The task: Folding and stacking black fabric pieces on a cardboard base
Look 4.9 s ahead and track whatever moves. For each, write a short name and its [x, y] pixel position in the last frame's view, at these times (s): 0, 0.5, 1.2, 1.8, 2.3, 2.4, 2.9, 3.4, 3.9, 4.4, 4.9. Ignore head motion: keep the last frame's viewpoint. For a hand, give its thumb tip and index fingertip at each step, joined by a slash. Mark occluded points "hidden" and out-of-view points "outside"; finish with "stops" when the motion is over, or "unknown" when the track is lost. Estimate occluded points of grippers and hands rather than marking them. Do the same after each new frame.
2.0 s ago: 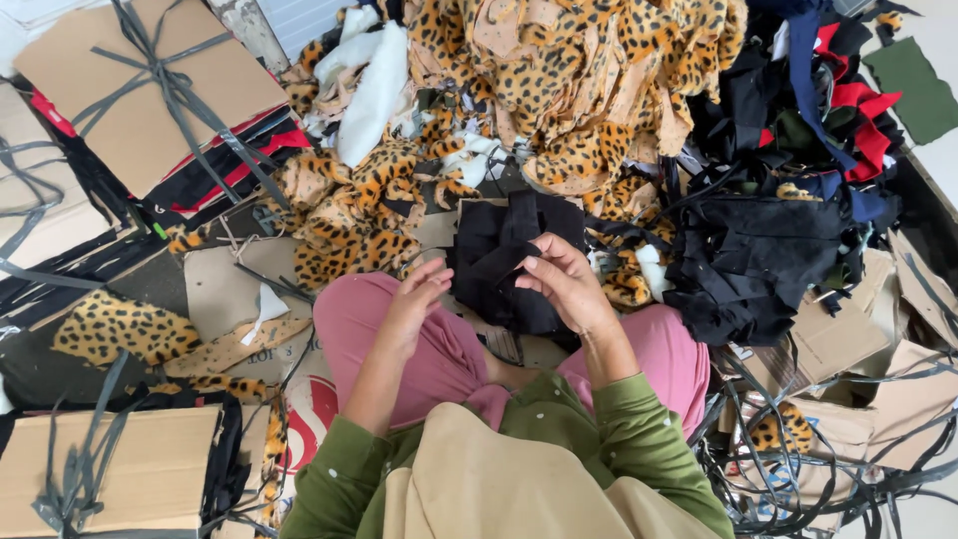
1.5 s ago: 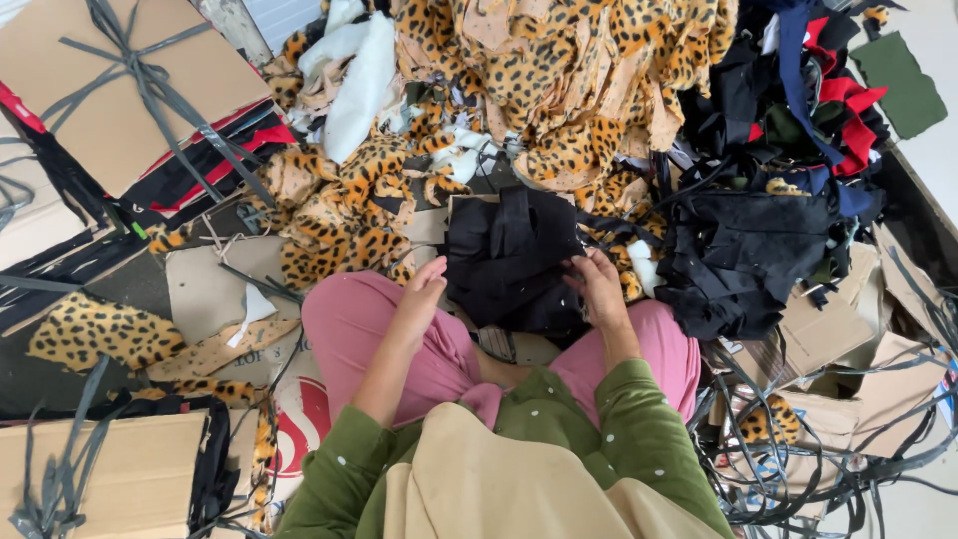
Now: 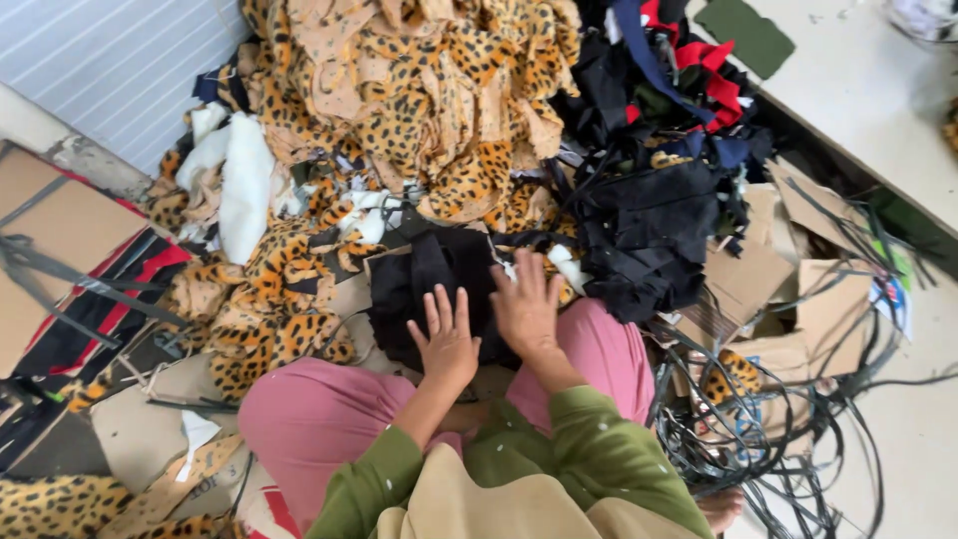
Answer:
small black fabric piece: hidden [638, 280] [477, 345] [427, 299] [412, 295] [423, 299] stops
printed brown cardboard sheet: [737, 289] [737, 289] [737, 289] [737, 289] [737, 289] [737, 289] [737, 289] [737, 289] [737, 289] [746, 300] [704, 313]
left hand: [477, 342]/[461, 292] [540, 342]/[539, 295] [475, 348]/[467, 332] [416, 324]/[396, 307] [401, 328]/[372, 297] [404, 325]/[371, 296] [438, 339]/[417, 303] [492, 341]/[479, 295] [646, 348]/[673, 318] [645, 331]/[673, 299] [623, 341]/[651, 325]
right hand: [494, 297]/[495, 267] [599, 283]/[611, 268] [472, 311]/[461, 299] [410, 284]/[408, 260] [390, 271]/[381, 248] [408, 292]/[400, 262] [419, 301]/[419, 271] [481, 293]/[474, 266] [673, 323]/[679, 310] [689, 335]/[683, 329] [721, 335]/[716, 338]

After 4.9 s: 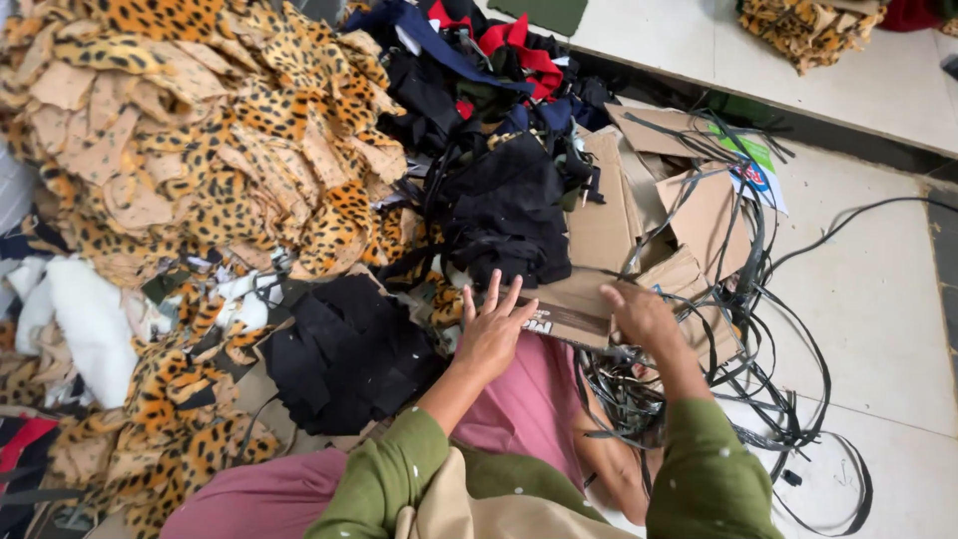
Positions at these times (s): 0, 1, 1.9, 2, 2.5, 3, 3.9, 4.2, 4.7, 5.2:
printed brown cardboard sheet: [587, 269] [634, 318] [357, 350] [354, 349] [342, 348] stops
left hand: [515, 328]/[536, 303] [431, 366]/[432, 342] [333, 412]/[312, 395] [343, 413]/[314, 394] [356, 411]/[315, 363] [368, 417]/[324, 369] [367, 410]/[331, 374] [366, 410]/[328, 375] [369, 405]/[329, 370] [372, 395]/[339, 355]
right hand: [600, 285]/[606, 288] [705, 261]/[699, 231] [389, 292]/[376, 277] [385, 294]/[374, 270] [328, 375]/[313, 345] [335, 373]/[317, 347] [329, 355]/[319, 327] [432, 272]/[444, 277] [380, 332]/[370, 293] [368, 391]/[349, 357]

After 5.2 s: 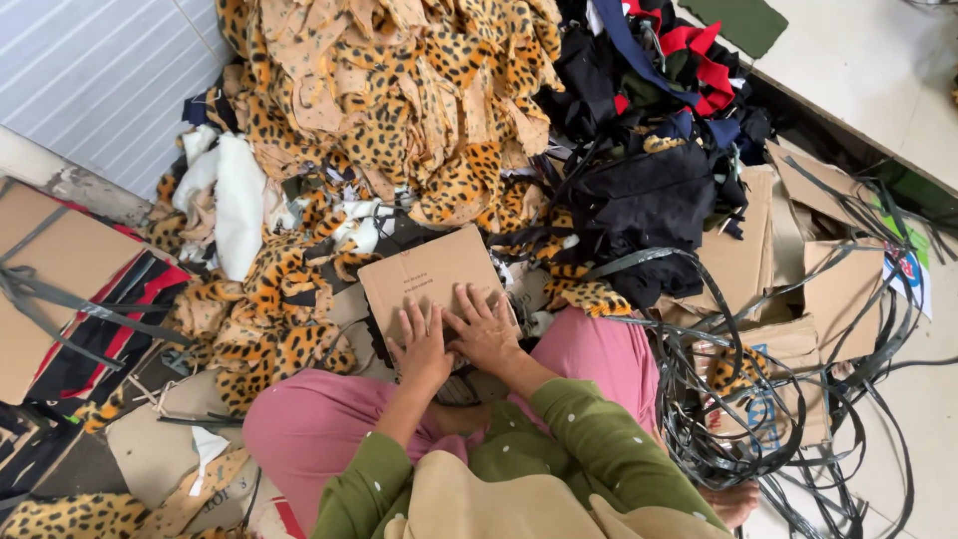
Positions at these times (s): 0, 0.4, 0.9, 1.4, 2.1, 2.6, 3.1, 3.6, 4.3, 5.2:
wide black fabric piece: [644, 192] [644, 192] [644, 192] [648, 193] [545, 294] [470, 329] [449, 317] [437, 281] stops
left hand: [453, 353]/[433, 306] [443, 360]/[431, 311] [567, 295]/[564, 245] [578, 289]/[573, 241] [556, 295]/[544, 303] [452, 346]/[446, 333] [407, 335]/[401, 317] [399, 307]/[382, 292] [408, 300]/[390, 275] [391, 311]/[373, 277]
right hand: [448, 348]/[440, 310] [447, 335]/[440, 310] [622, 224]/[618, 195] [680, 209]/[697, 199] [544, 324]/[547, 311] [514, 288]/[483, 292] [471, 286]/[478, 266] [466, 251]/[470, 229] [434, 293]/[413, 341] [474, 255]/[485, 238]

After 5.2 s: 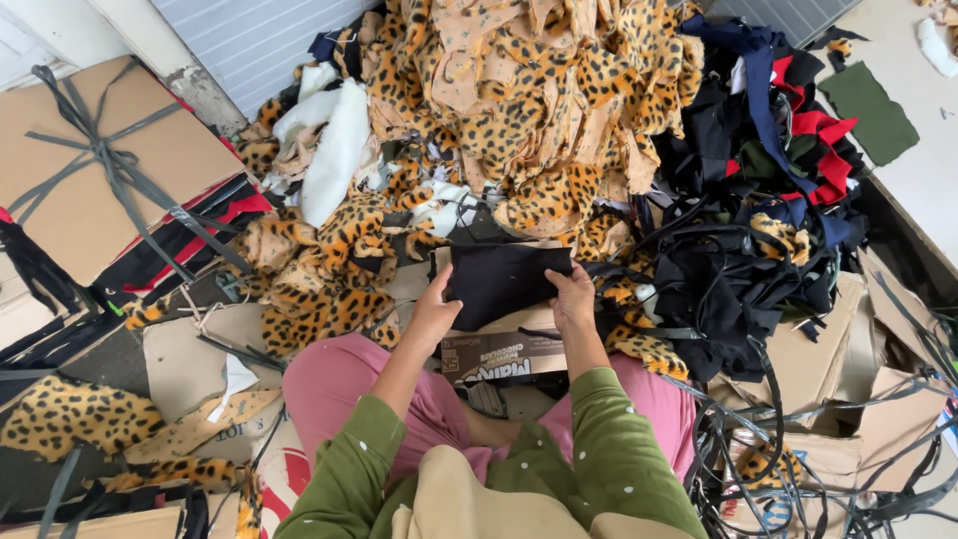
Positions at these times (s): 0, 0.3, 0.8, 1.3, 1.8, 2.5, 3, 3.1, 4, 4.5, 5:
narrow black fabric piece: hidden hidden hidden hidden hidden [743, 298] [792, 305] [822, 304] [513, 388] [541, 373] [522, 375]
left hand: [460, 304]/[449, 264] [457, 312]/[446, 272] [464, 317]/[451, 285] [481, 341]/[468, 296] [479, 342]/[462, 298] [481, 348]/[473, 301] [519, 342]/[514, 295] [530, 344]/[527, 298] [526, 406]/[520, 379] [523, 420]/[528, 386] [489, 408]/[491, 379]
right hand: [544, 270]/[559, 257] [544, 272]/[565, 254] [549, 273]/[576, 244] [476, 307]/[479, 277] [530, 337]/[536, 321] [720, 312]/[714, 303] [791, 314]/[805, 321] [859, 317]/[846, 328] [533, 343]/[536, 357] [539, 393]/[543, 395] [569, 332]/[568, 331]

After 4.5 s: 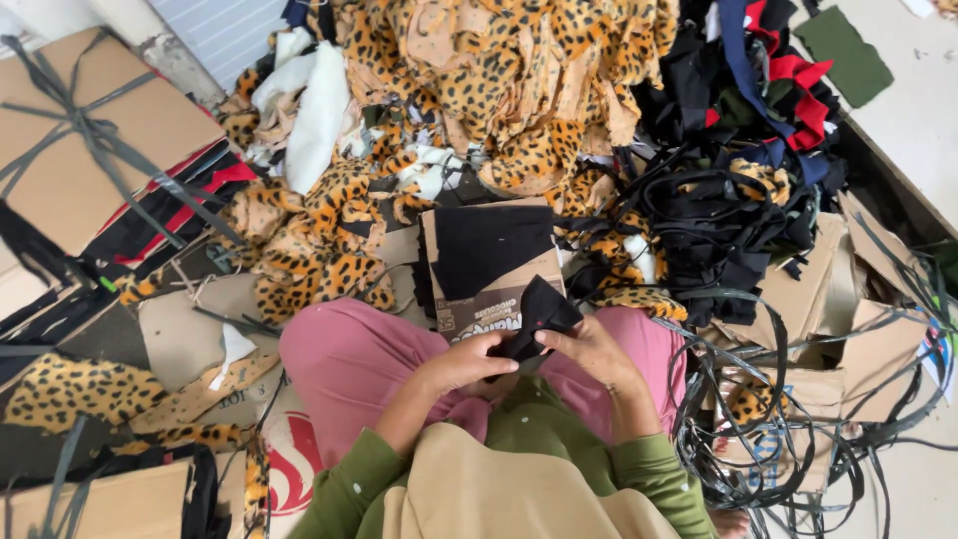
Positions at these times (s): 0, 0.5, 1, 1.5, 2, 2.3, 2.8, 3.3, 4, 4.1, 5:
narrow black fabric piece: [534, 319] [512, 325] [506, 292] [505, 300] [506, 303] [499, 310] [484, 336] [496, 288] stops
left hand: [520, 367]/[523, 336] [485, 358]/[486, 333] [490, 343]/[484, 316] [493, 350]/[491, 315] [490, 356]/[484, 317] [471, 358]/[466, 331] [470, 373]/[469, 336] [450, 318]/[440, 287] [436, 308]/[428, 279] stops
right hand: [532, 335]/[536, 337] [559, 280]/[558, 279] [533, 310]/[528, 339] [513, 339]/[503, 353] [505, 346]/[513, 353] [490, 366]/[487, 368] [513, 311]/[472, 327] [537, 249]/[544, 247] [554, 272]/[562, 270] [572, 272]/[576, 272] [632, 252]/[636, 237]

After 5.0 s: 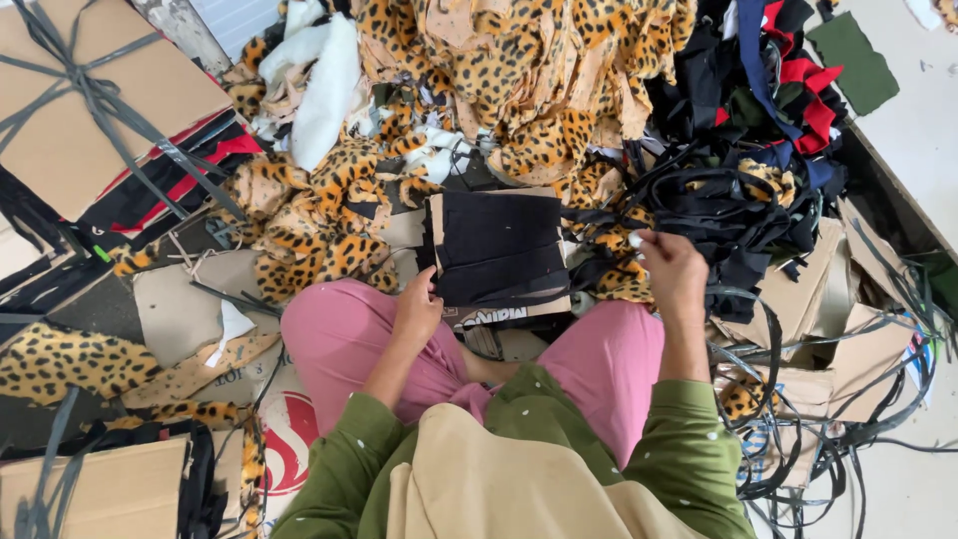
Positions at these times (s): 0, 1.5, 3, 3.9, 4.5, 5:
thin black fabric cord: [636, 225] [494, 258] stops
long black fabric strip: hidden hidden [570, 235] [519, 228] [509, 237] [482, 273]
left hand: [438, 298]/[433, 266] [429, 285]/[426, 260] [484, 292]/[492, 268] [443, 278]/[458, 251] [443, 276]/[450, 259] [468, 284]/[474, 256]
right hand: [639, 246]/[644, 232] [510, 263]/[496, 249] [460, 327]/[455, 331] [584, 202]/[567, 211] [538, 218]/[535, 215] [512, 262]/[500, 230]

